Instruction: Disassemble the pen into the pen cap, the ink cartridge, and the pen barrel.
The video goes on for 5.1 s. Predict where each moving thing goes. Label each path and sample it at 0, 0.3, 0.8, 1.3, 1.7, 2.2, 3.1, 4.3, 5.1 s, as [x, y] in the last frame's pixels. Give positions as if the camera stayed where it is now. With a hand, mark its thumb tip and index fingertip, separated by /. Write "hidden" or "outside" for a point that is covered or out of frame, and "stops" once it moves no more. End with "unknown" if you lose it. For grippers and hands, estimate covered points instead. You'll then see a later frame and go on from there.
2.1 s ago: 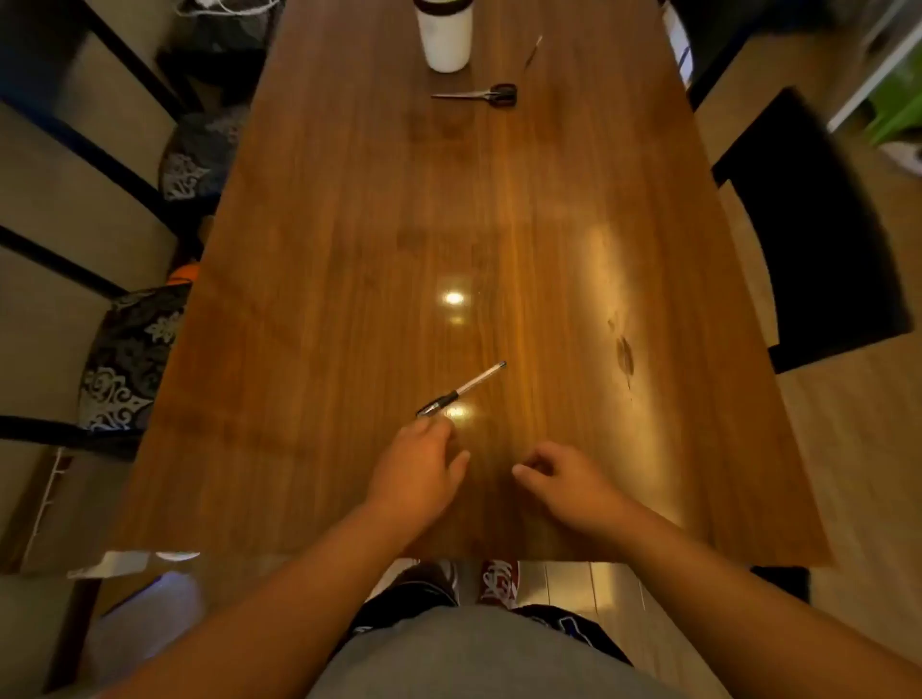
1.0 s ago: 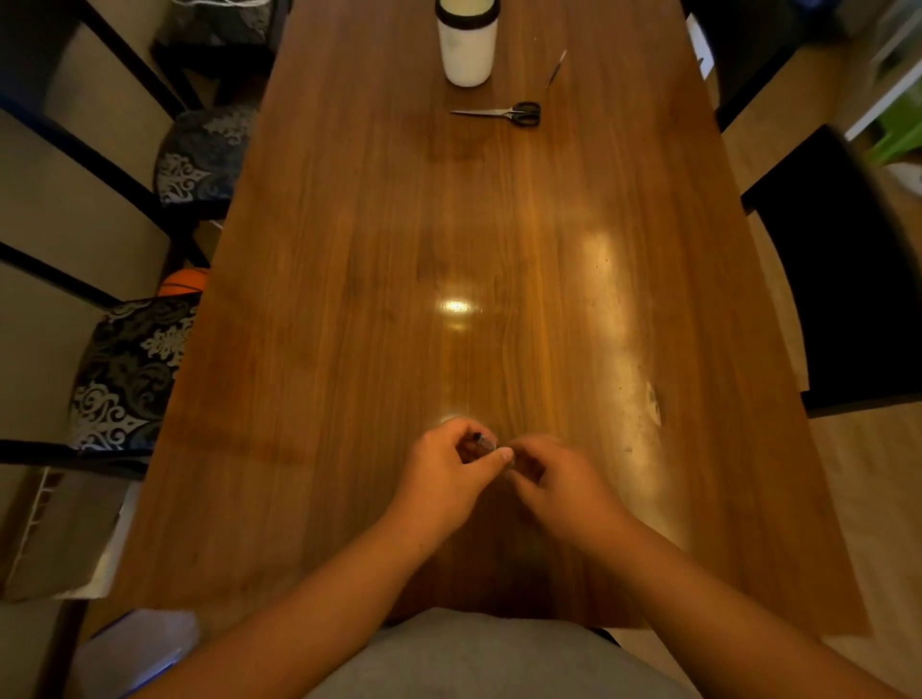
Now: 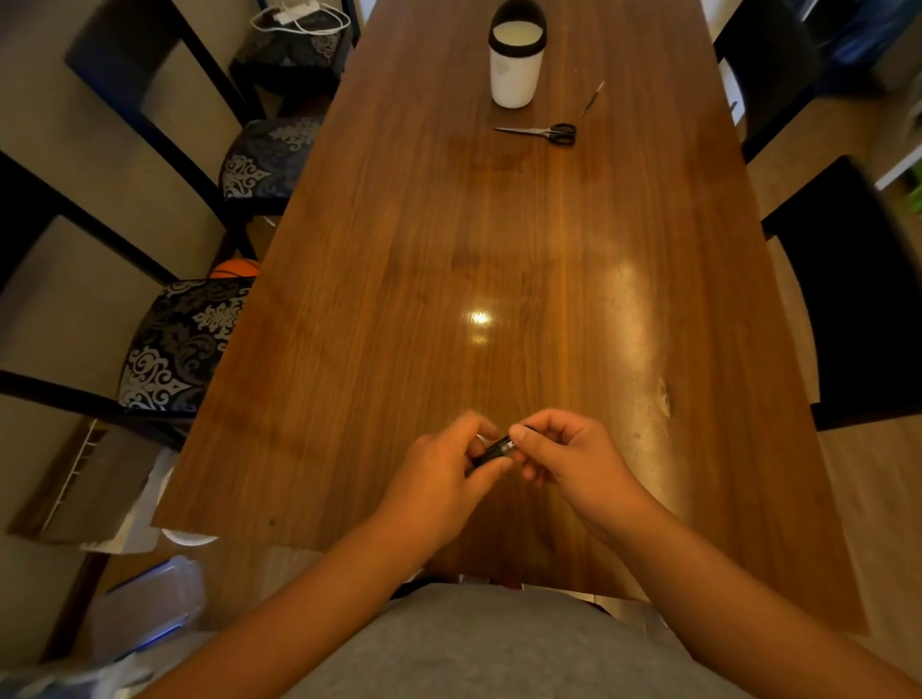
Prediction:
clear pen barrel with black grip: [478, 460] [473, 459] [483, 443] [492, 428] [481, 417] [391, 406] [438, 422] [482, 440] [473, 438]
pen cap with black clip: [503, 445] [499, 448] [501, 434] [512, 419] [506, 406] [582, 381] [557, 434] hidden hidden
small metal pen tip cone: hidden hidden hidden hidden hidden [413, 389] [456, 405] hidden hidden
left hand: [509, 462]/[504, 447] [498, 461]/[483, 452] [494, 444]/[491, 462] [503, 429]/[497, 443] [500, 424]/[481, 423] [400, 412]/[385, 420] [439, 428]/[438, 430] [477, 442]/[477, 455] [474, 446]/[471, 446]
right hand: [511, 432]/[507, 440] [505, 432]/[504, 442] [507, 420]/[507, 427] [516, 405]/[518, 415] [513, 392]/[516, 404] [585, 375]/[593, 382] [560, 451]/[569, 441] [491, 423]/[501, 443] [489, 430]/[491, 431]

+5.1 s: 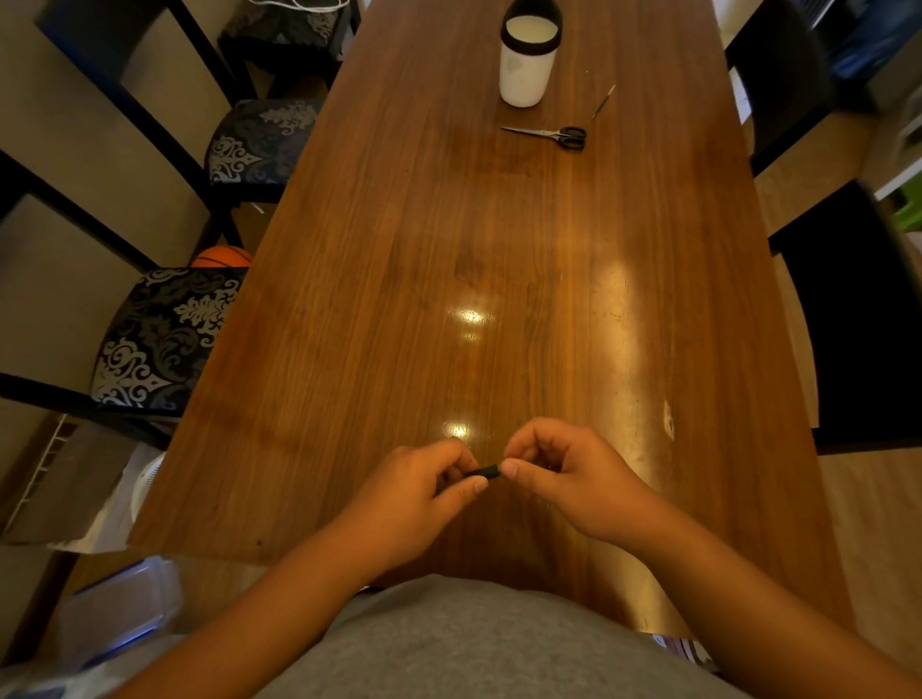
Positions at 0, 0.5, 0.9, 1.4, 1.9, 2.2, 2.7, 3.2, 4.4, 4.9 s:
clear pen barrel with black grip: [484, 473] [482, 465] [479, 465] [476, 440] [468, 424] [463, 421] [469, 424] [500, 453] [472, 445] [463, 432]
pale, nearly empty ink cartridge: hidden hidden hidden [504, 426] [499, 406] [492, 406] [496, 410] [531, 436] [542, 396] [521, 435]
small metal pen tip cone: hidden [508, 454] [506, 455] [518, 413] hidden hidden hidden [548, 419] stops
left hand: [485, 481]/[482, 481] [480, 473]/[476, 476] [479, 477]/[476, 476] [474, 449]/[474, 452] [467, 432]/[465, 435] [462, 428]/[460, 431] [466, 431]/[466, 434] [494, 464]/[497, 459] [466, 455]/[469, 453] [456, 442]/[460, 443]
right hand: [501, 466]/[504, 467] [497, 473]/[500, 456] [504, 454]/[502, 456] [517, 410]/[511, 407] [535, 407]/[541, 407] [540, 416]/[548, 417] [542, 423]/[549, 417] [520, 459]/[513, 455] [552, 376]/[550, 371] [516, 409]/[517, 422]

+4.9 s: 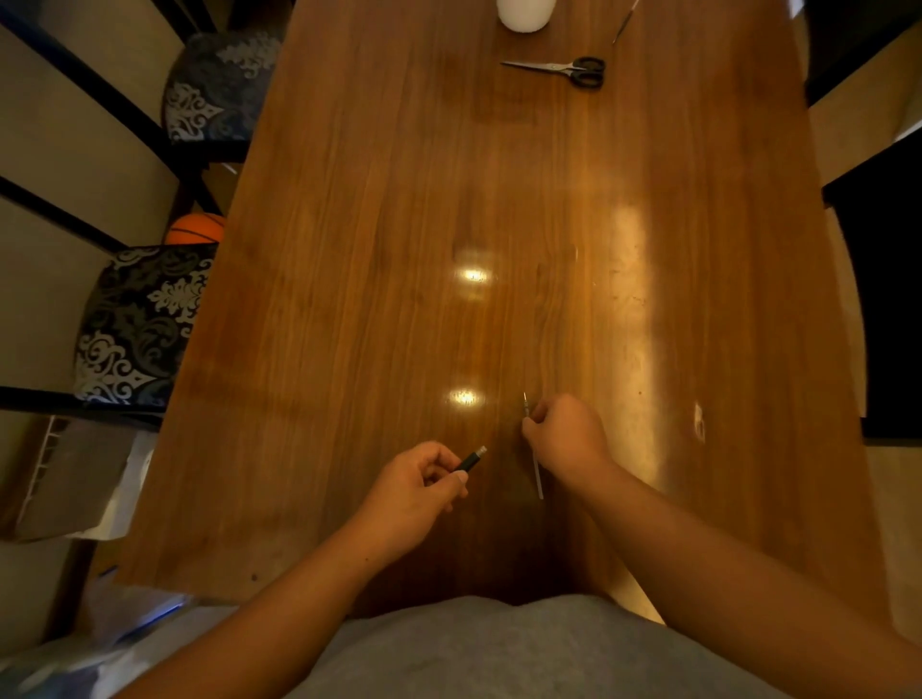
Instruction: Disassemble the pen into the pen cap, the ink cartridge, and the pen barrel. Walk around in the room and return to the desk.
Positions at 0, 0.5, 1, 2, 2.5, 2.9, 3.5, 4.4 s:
clear pen barrel with black grip: [468, 461] [454, 464] [470, 444] [482, 435] [477, 443] [477, 443] hidden hidden
left hand: [461, 474]/[465, 476] [449, 475]/[453, 477] [469, 458]/[470, 462] [492, 437]/[473, 445] [532, 629]/[521, 627] outside outside outside
right hand: [527, 419]/[529, 434] [521, 417]/[529, 424] [598, 501]/[628, 448] [602, 547]/[653, 484] [677, 697]/[682, 679] outside outside outside

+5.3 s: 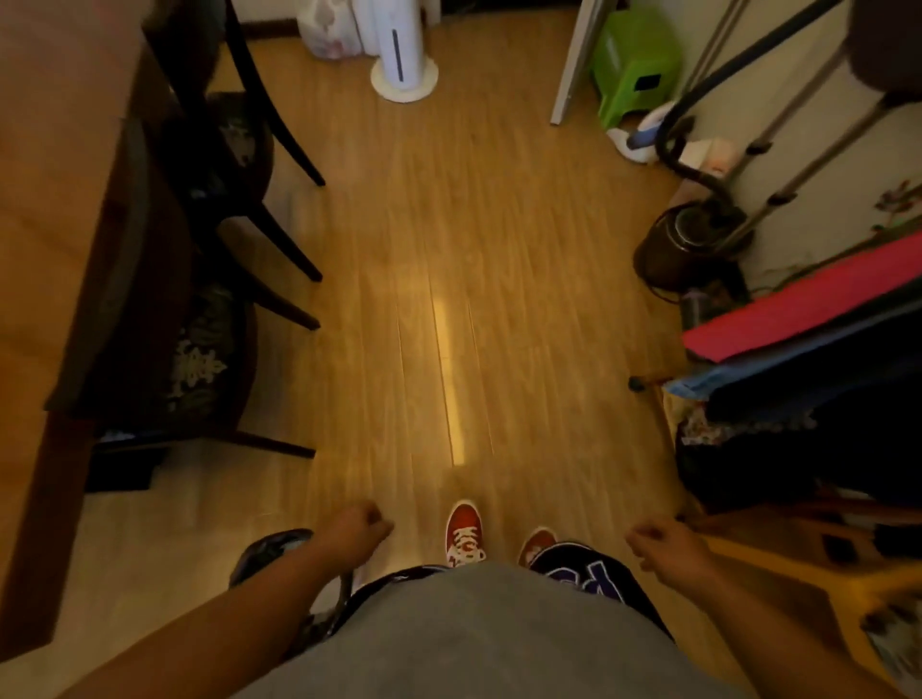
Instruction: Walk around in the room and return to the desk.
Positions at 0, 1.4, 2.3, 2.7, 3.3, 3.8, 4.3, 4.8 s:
left hand: [392, 521]/[385, 532] [324, 165]/[320, 176] outside [71, 46]/[42, 64] [33, 61]/outside [35, 66]/outside [76, 82]/[39, 99] [230, 84]/[232, 92]
right hand: [628, 540]/[630, 547] [493, 105]/[501, 114] outside outside outside outside outside outside

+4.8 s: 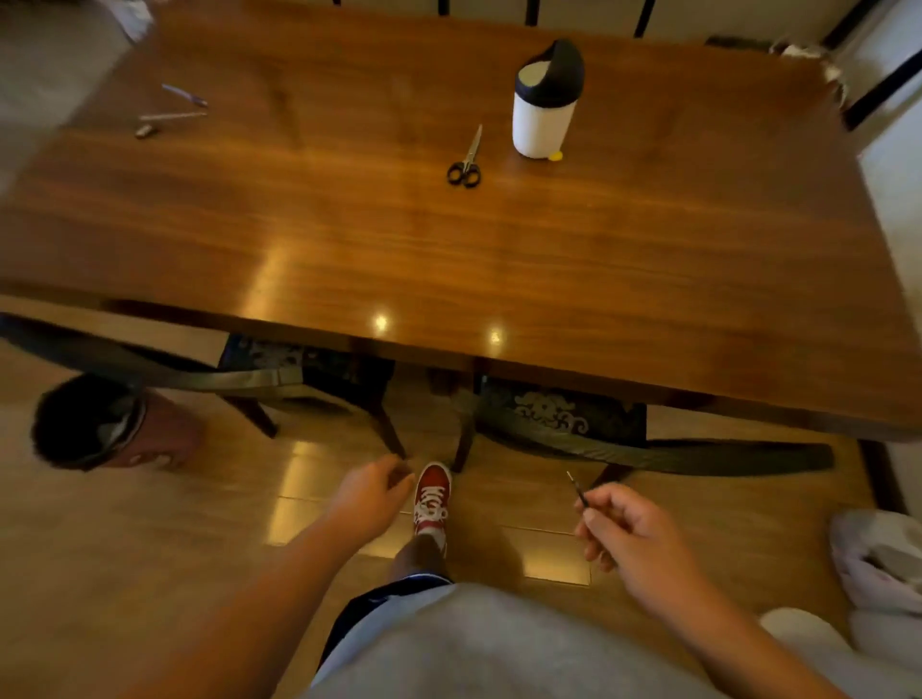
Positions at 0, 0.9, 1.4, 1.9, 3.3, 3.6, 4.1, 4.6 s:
dark, full ink cartridge: [581, 494] outside [35, 631] outside outside outside outside outside
left hand: [416, 477]/[414, 476] outside outside outside outside outside outside outside
right hand: [584, 517]/[570, 517] outside [22, 649]/[15, 662] outside outside outside outside outside

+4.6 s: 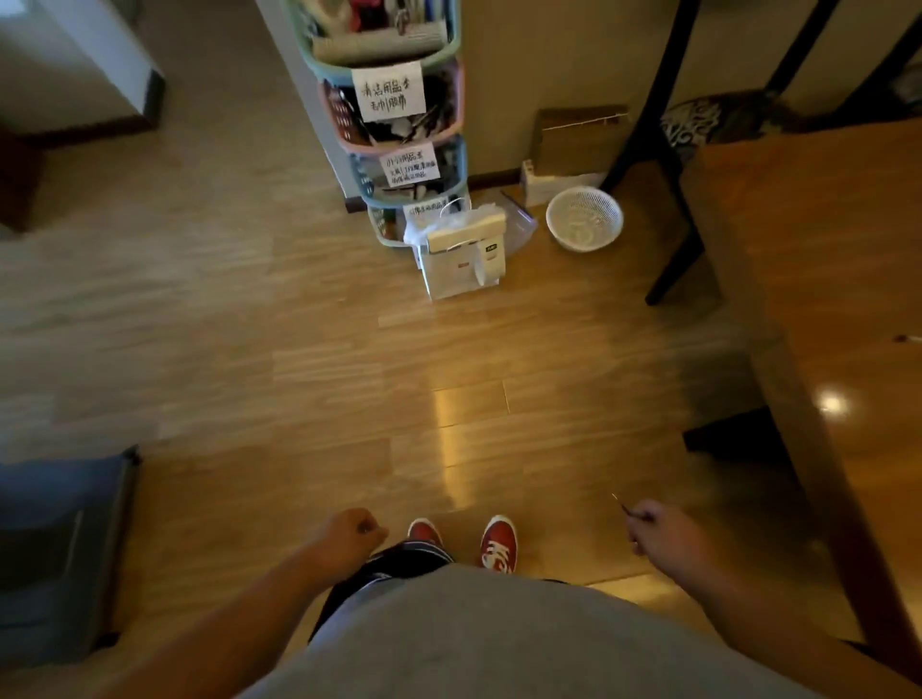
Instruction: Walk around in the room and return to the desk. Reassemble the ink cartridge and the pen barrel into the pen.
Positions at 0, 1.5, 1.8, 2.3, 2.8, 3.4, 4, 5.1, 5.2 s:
clear pen barrel with black grip: [910, 339] [910, 339] outside outside outside outside outside outside outside
dark, full ink cartridge: [625, 509] outside outside outside outside outside outside outside outside
left hand: [383, 528]/[375, 546] outside/[920, 314] outside outside outside outside outside outside outside
right hand: [629, 521]/[628, 538] outside outside outside outside outside outside outside outside

